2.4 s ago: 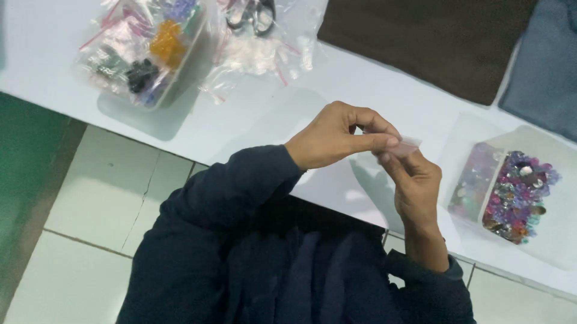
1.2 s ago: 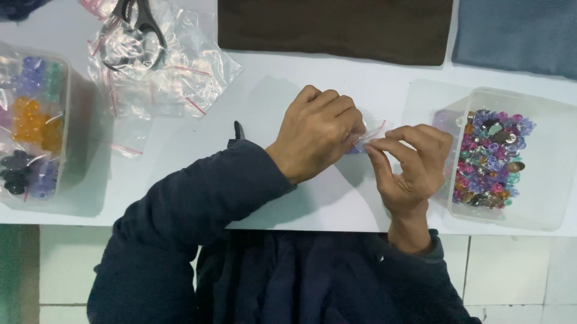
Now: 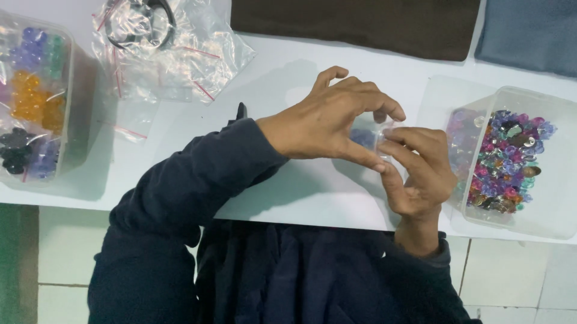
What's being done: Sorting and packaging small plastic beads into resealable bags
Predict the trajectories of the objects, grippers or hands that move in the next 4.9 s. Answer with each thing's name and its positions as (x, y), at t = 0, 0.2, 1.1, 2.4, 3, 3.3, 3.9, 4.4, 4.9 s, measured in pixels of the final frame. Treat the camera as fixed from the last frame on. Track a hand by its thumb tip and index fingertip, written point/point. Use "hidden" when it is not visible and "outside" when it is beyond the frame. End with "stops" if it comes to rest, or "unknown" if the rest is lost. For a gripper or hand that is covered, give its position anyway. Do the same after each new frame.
small clear zip bag with red seal: (382, 140) (381, 138) (358, 116) (346, 105) (364, 139) (364, 147) (365, 133) (363, 141) (365, 131)
left hand: (384, 171)/(396, 126) (388, 166)/(398, 116) (358, 154)/(368, 102) (363, 140)/(358, 87) (364, 166)/(368, 120) (373, 177)/(380, 129) (378, 164)/(381, 113) (377, 171)/(383, 121) (381, 161)/(381, 109)
right hand: (382, 161)/(382, 145) (389, 158)/(386, 137) (385, 150)/(391, 135) (345, 144)/(360, 136) (399, 145)/(391, 136) (392, 153)/(384, 136) (388, 148)/(389, 135) (397, 145)/(398, 138) (387, 145)/(382, 132)

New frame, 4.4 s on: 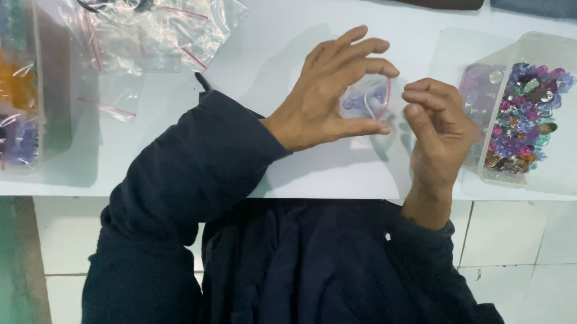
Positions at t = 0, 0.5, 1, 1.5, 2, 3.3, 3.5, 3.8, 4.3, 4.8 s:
small clear zip bag with red seal: (371, 101) (374, 89) (371, 99) (375, 80) (370, 91) (370, 71) (363, 89) (361, 100) (371, 70) (360, 99)
left hand: (388, 134)/(394, 76) (392, 122)/(393, 61) (386, 129)/(389, 76) (392, 113)/(391, 51) (388, 122)/(389, 64) (390, 104)/(382, 43) (383, 118)/(381, 69) (380, 125)/(378, 83) (389, 98)/(382, 46) (379, 125)/(375, 82)
right hand: (408, 104)/(409, 97) (395, 107)/(389, 93) (410, 89)/(407, 82) (400, 95)/(400, 82) (404, 88)/(403, 78) (371, 100)/(378, 102) (388, 92)/(393, 85) (396, 106)/(393, 92) (378, 96)/(384, 99) (395, 99)/(396, 93)

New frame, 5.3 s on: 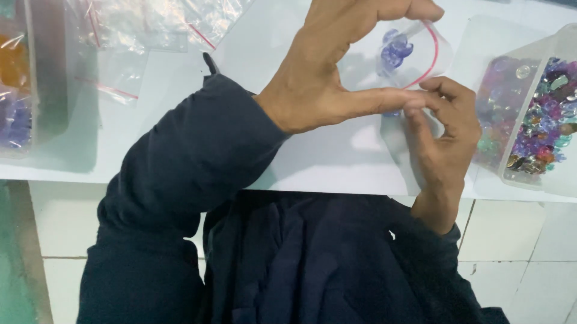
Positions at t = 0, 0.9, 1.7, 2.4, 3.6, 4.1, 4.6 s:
small clear zip bag with red seal: (413, 53) (399, 74) (400, 54) (388, 105) (426, 95) (430, 100) (425, 93)
left hand: (424, 98)/(424, 19) (406, 99)/(415, 51) (408, 89)/(417, 23) (397, 135)/(414, 94) (401, 87)/(406, 71) (388, 69)/(396, 66) (386, 68)/(396, 63)
right hand: (410, 105)/(410, 103) (400, 111)/(408, 98) (388, 117)/(394, 101) (438, 98)/(432, 84) (421, 104)/(426, 98) (424, 107)/(428, 99) (420, 100)/(427, 88)

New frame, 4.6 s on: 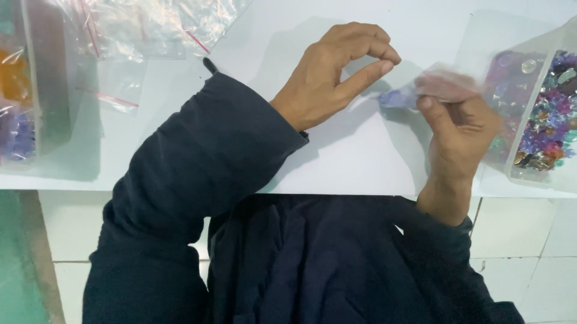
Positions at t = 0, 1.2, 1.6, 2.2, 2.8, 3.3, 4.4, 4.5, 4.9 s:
small clear zip bag with red seal: (427, 90) (415, 98) (425, 87) (412, 100) (410, 106) stops
left hand: (387, 67)/(397, 61) (397, 110)/(390, 114) (399, 108)/(393, 111) (398, 116)/(393, 119) (407, 106)/(402, 100) (405, 102)/(402, 99) (402, 96)/(396, 99) stops
right hand: (423, 97)/(429, 85) (404, 106)/(407, 104) (394, 115)/(403, 97) (423, 101)/(434, 97) (424, 104)/(427, 99) (442, 100)/(440, 100) (442, 99)/(446, 101) (444, 99)/(445, 101) (443, 102)/(442, 98)

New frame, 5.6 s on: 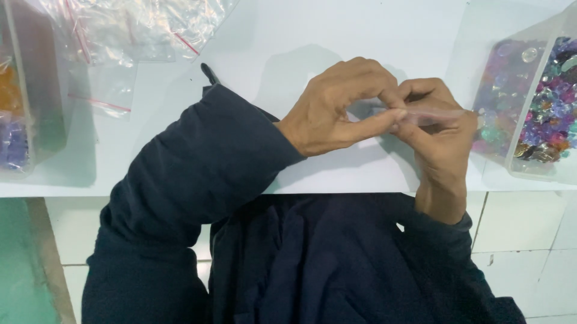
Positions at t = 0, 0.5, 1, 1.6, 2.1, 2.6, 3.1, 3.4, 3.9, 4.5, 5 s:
small clear zip bag with red seal: (424, 115) (409, 106) (404, 70) (244, 115) (139, 141) (48, 65) outside outside outside outside hidden
left hand: (404, 113)/(400, 113) (387, 88)/(383, 93) (371, 85)/(370, 89) (129, 216)/(130, 206) outside outside outside outside outside (437, 182)/(440, 169) (481, 111)/(524, 68)
right hand: (391, 119)/(394, 116) (384, 122)/(383, 123) (391, 104)/(382, 99) (240, 146)/(236, 148) (104, 183)/(87, 160) outside outside outside outside (508, 21)/outside outside

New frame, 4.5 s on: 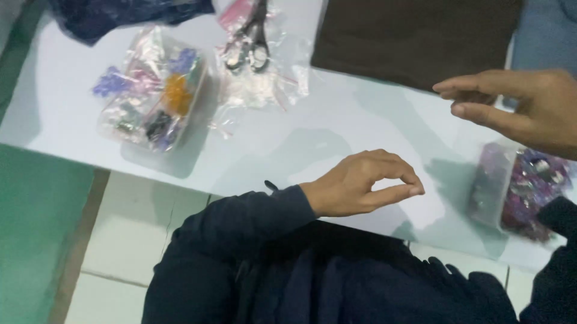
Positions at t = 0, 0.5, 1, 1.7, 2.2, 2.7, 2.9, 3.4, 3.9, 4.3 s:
left hand: (415, 192)/(420, 192) (464, 188)/(493, 161) (482, 162)/(515, 148) (493, 161)/(497, 149) (533, 184)/(555, 161) (526, 150)/(544, 158) (518, 155)/(521, 165) (520, 158)/(522, 165) (508, 159)/(501, 157) (503, 162)/(499, 159)
right hand: (456, 113)/(438, 87) (554, 208)/(573, 155) (544, 195)/(562, 150) (542, 209)/(551, 157) (539, 183)/(545, 178) (556, 181)/(559, 167) (547, 184)/(545, 173) (548, 183)/(539, 169) (513, 162)/(516, 149) (557, 165)/(548, 152)

